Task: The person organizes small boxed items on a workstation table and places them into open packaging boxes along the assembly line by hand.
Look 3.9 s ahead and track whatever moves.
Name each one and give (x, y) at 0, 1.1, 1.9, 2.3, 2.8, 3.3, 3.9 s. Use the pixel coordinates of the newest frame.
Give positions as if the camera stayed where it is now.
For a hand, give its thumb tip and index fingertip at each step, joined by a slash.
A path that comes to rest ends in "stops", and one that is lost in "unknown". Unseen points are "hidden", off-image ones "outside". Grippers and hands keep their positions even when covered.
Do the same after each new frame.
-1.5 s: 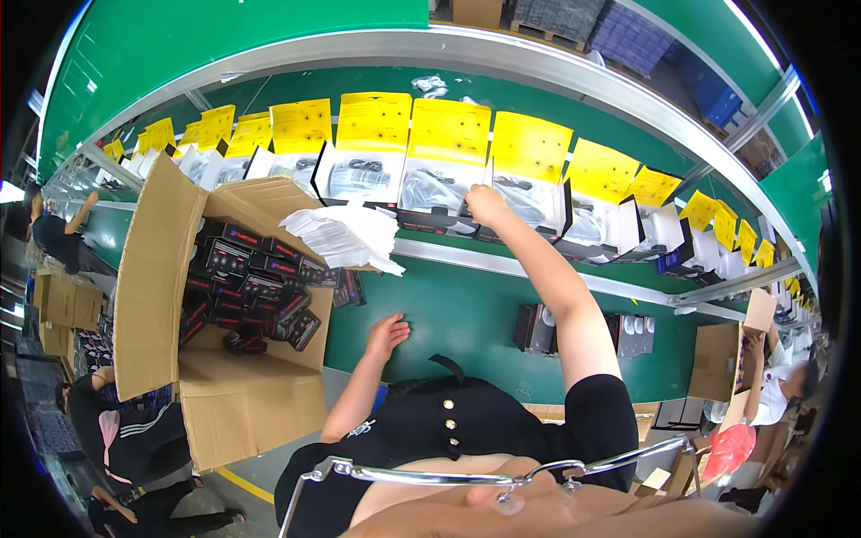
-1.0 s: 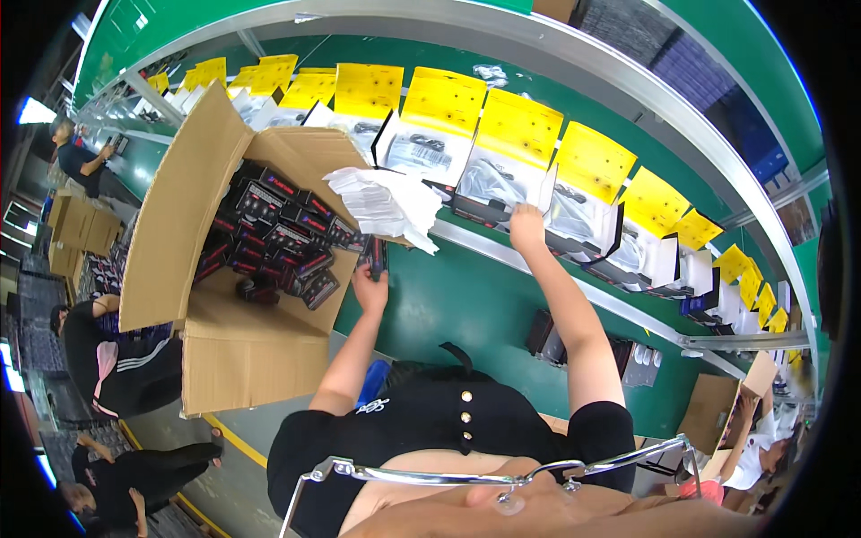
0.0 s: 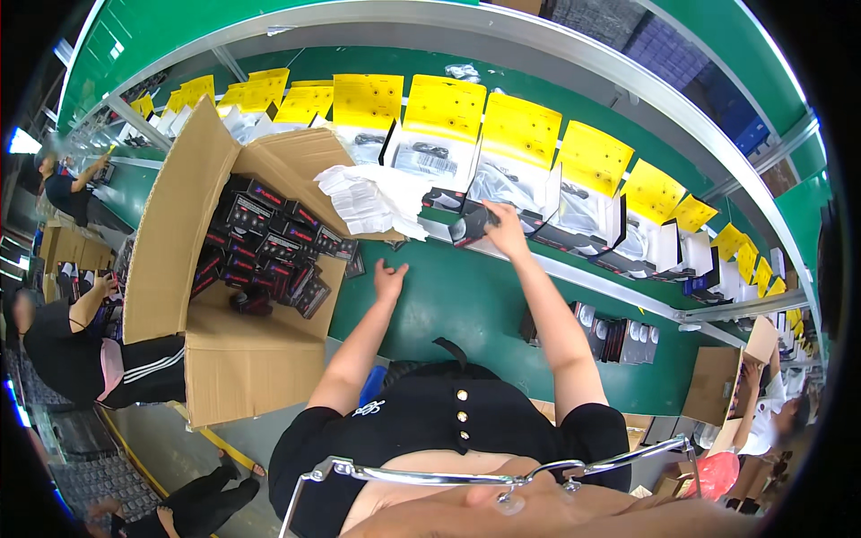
small black product box: hidden (390, 236) (423, 292) (422, 284) (437, 184) hidden hidden
left hand: (406, 265)/(387, 260) (411, 234)/(366, 236) (421, 312)/(409, 283) (421, 316)/(401, 278) (420, 321)/(401, 284) stops
right hand: (485, 229)/(480, 202) (480, 210)/(478, 192) (439, 288)/(446, 279) (436, 278)/(438, 265) (450, 184)/(443, 176) (449, 184)/(451, 183) (462, 213)/(464, 207)

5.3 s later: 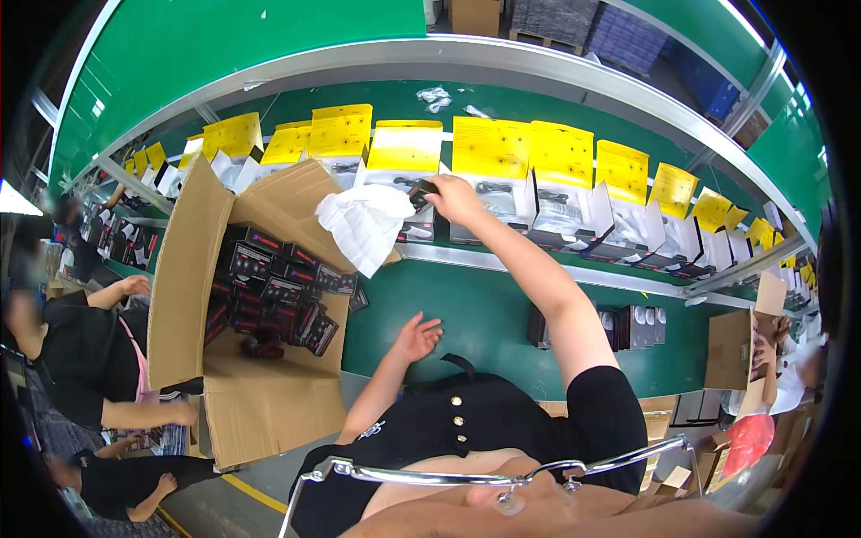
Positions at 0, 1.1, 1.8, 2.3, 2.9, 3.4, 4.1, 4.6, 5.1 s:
small black product box: (421, 194) (462, 171) (474, 205) hidden hidden hidden hidden hidden hidden
small black product box: hidden hidden hidden hidden (495, 297) (510, 300) (516, 300) (503, 287) (453, 179)
left hand: (420, 310)/(442, 320) (453, 225)/(451, 220) (460, 265)/(460, 257) (425, 335)/(426, 330) (435, 328)/(437, 322) (484, 305)/(467, 298) (486, 306)/(479, 307) (474, 291)/(475, 274) (409, 289)/(423, 290)
right hand: (430, 201)/(434, 189) (483, 182)/(493, 168) (490, 210)/(491, 195) (486, 233)/(484, 229) (458, 303)/(460, 295) (486, 333)/(531, 298) (498, 325)/(534, 294) (501, 318)/(518, 289) (461, 188)/(470, 172)

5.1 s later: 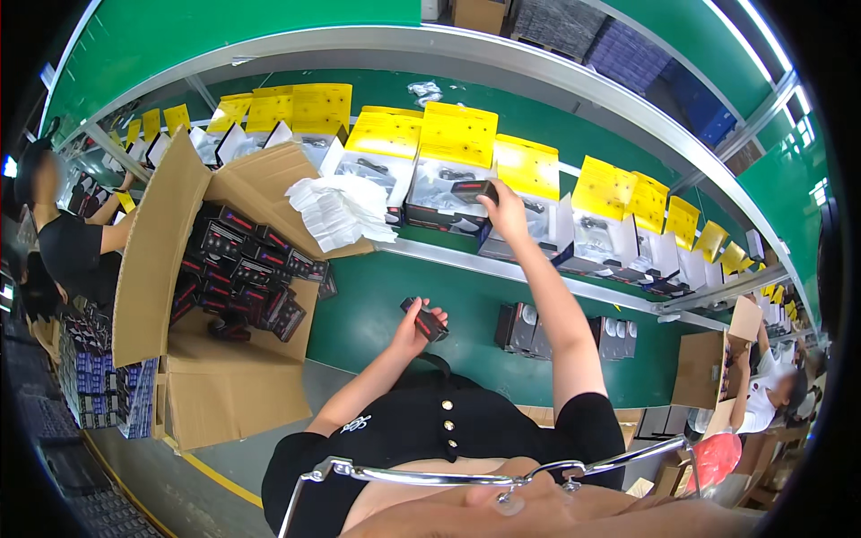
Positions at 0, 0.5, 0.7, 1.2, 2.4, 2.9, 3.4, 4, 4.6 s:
small black product box: (474, 191) (485, 205) (503, 182) (573, 226) hidden hidden hidden hidden hidden
small black product box: (425, 320) (418, 334) (441, 300) (512, 234) (462, 292) (436, 303) (446, 314) (446, 304) (528, 232)
left hand: (417, 299)/(430, 301) (421, 315)/(426, 317) (458, 293)/(454, 285) (527, 216)/(519, 220) (463, 272)/(476, 273) (433, 285)/(445, 284) (447, 289)/(458, 291) (431, 277)/(443, 286) (526, 322)/(496, 296)
right hand: (481, 201)/(492, 186) (492, 205)/(496, 189) (512, 193)/(521, 176) (579, 240)/(594, 228) (535, 242)/(534, 230) (546, 245)/(550, 236) (555, 227)/(562, 220) (514, 226)/(518, 219) (535, 230)/(529, 218)

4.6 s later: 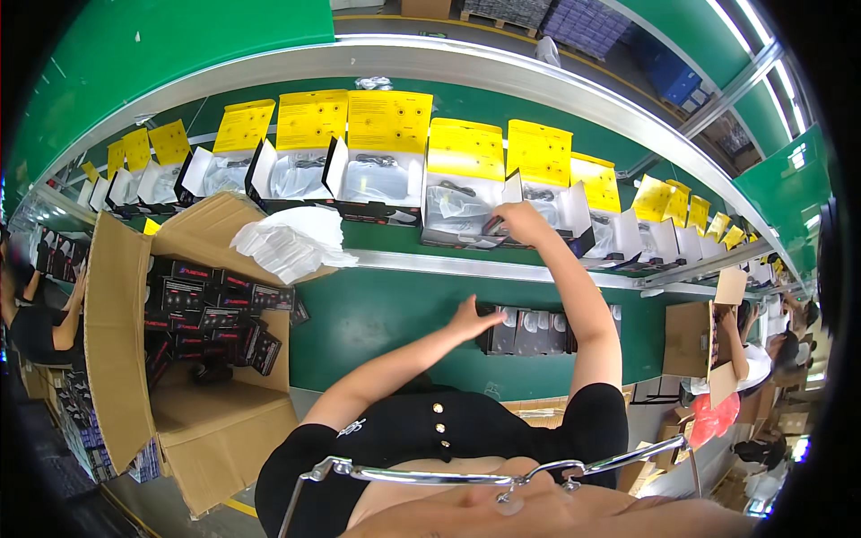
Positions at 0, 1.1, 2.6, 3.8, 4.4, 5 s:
small black product box: (500, 330) (430, 191) hidden hidden hidden hidden
small black product box: hidden (483, 328) (396, 271) hidden hidden hidden
small black product box: hidden hidden (465, 331) (462, 330) (464, 349) (459, 355)
left hand: (503, 318)/(469, 293) (420, 250)/(429, 260) (387, 258)/(391, 260) (472, 341)/(458, 317) (472, 362)/(468, 351) (466, 365)/(462, 356)
right hand: (502, 223)/(495, 212) (440, 211)/(435, 188) (416, 289)/(408, 262) (433, 195)/(427, 188) (453, 226)/(438, 223) (471, 227)/(459, 215)

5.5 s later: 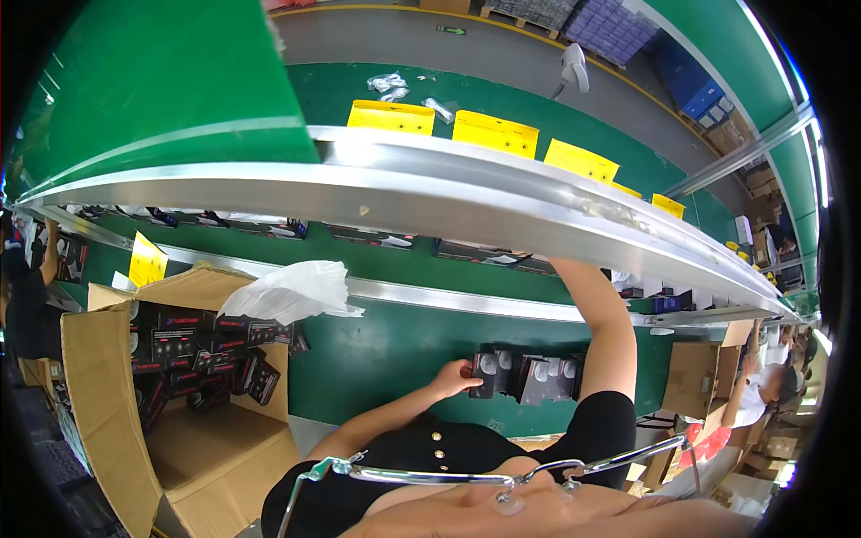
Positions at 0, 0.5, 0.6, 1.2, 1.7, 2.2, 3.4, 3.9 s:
small black product box: (484, 374) (476, 365) (473, 364) (476, 317) (486, 222) hidden hidden hidden
small black product box: (503, 371) (503, 371) (503, 371) (503, 371) (503, 371) (510, 348) (399, 334) (399, 334)
small black product box: hidden hidden hidden (568, 380) (568, 380) (568, 380) (568, 380) (525, 389)
left hand: (482, 382)/(478, 372) (470, 374)/(466, 363) (469, 372)/(465, 362) (459, 309)/(447, 290) (478, 324)/(478, 322) (499, 355)/(476, 338) (493, 313)/(486, 304) (469, 333)/(460, 322)
right hand: (513, 245)/(501, 230) (531, 239)/(528, 228) (528, 233)/(525, 224) (493, 305)/(488, 285) (483, 215)/(479, 202) (482, 248)/(475, 228) (491, 371)/(490, 364) (460, 370)/(453, 365)

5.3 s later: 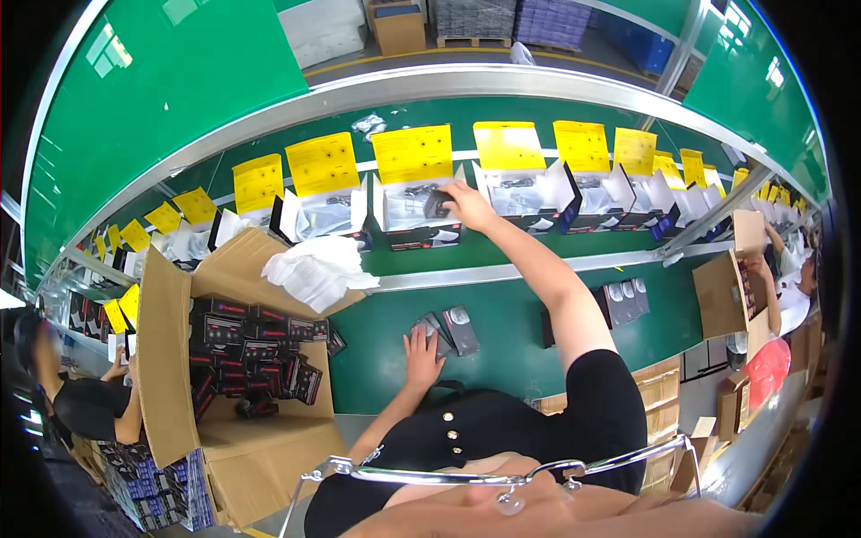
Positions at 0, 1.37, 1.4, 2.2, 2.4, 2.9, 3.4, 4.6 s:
small black product box: (424, 334) (356, 347) (354, 347) (371, 225) (370, 227) (377, 230) hidden hidden
small black product box: (439, 336) (439, 336) (439, 336) (424, 336) (419, 337) (410, 340) (405, 336) hidden
left hand: (445, 360)/(436, 331) (405, 342)/(398, 323) (400, 337)/(392, 319) (439, 358)/(431, 328) (430, 358)/(427, 331) (421, 361)/(418, 336) (413, 357)/(410, 335) (381, 370)/(382, 361)
right hand: (451, 209)/(446, 195) (460, 246)/(454, 225) (449, 254)/(440, 229) (410, 216)/(398, 209) (408, 218)/(399, 214) (421, 227)/(413, 222) (431, 246)/(427, 233) (369, 235)/(364, 231)

